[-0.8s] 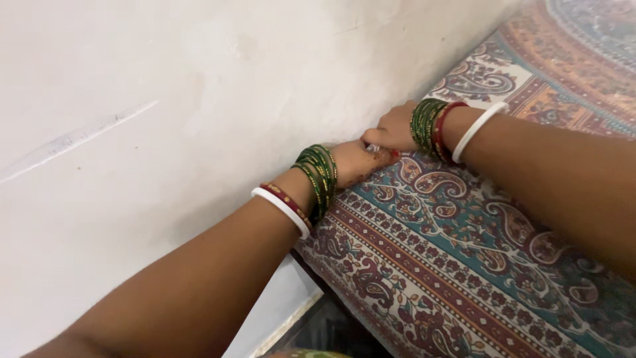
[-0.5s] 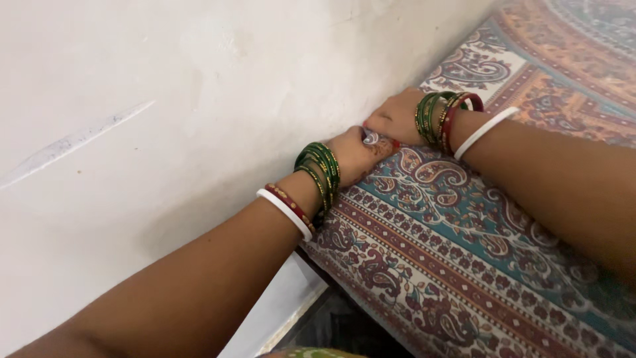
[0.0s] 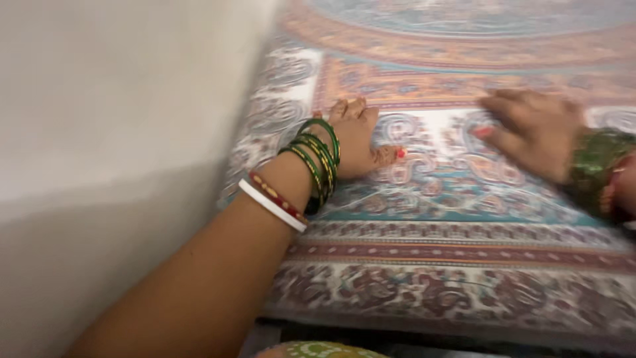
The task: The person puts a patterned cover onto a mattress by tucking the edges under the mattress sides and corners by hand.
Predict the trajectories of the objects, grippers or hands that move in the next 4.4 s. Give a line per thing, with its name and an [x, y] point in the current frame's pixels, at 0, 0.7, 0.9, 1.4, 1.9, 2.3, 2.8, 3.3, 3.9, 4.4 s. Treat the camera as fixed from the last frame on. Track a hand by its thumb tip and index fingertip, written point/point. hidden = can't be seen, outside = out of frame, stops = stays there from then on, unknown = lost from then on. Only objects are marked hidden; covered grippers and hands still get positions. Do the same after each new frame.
paisley patterned mattress cover: [457, 70] [429, 64] stops
left hand: [396, 149]/[368, 107] [480, 206]/[486, 146] [509, 267]/[542, 201] [584, 275]/[627, 212] [598, 247]/[631, 178] [584, 207]/[596, 153] [567, 185]/[578, 139] [578, 177]/[583, 134] [560, 184]/[582, 125] [558, 213]/[573, 156]
right hand: [482, 135]/[491, 102] outside outside outside outside outside outside outside outside outside

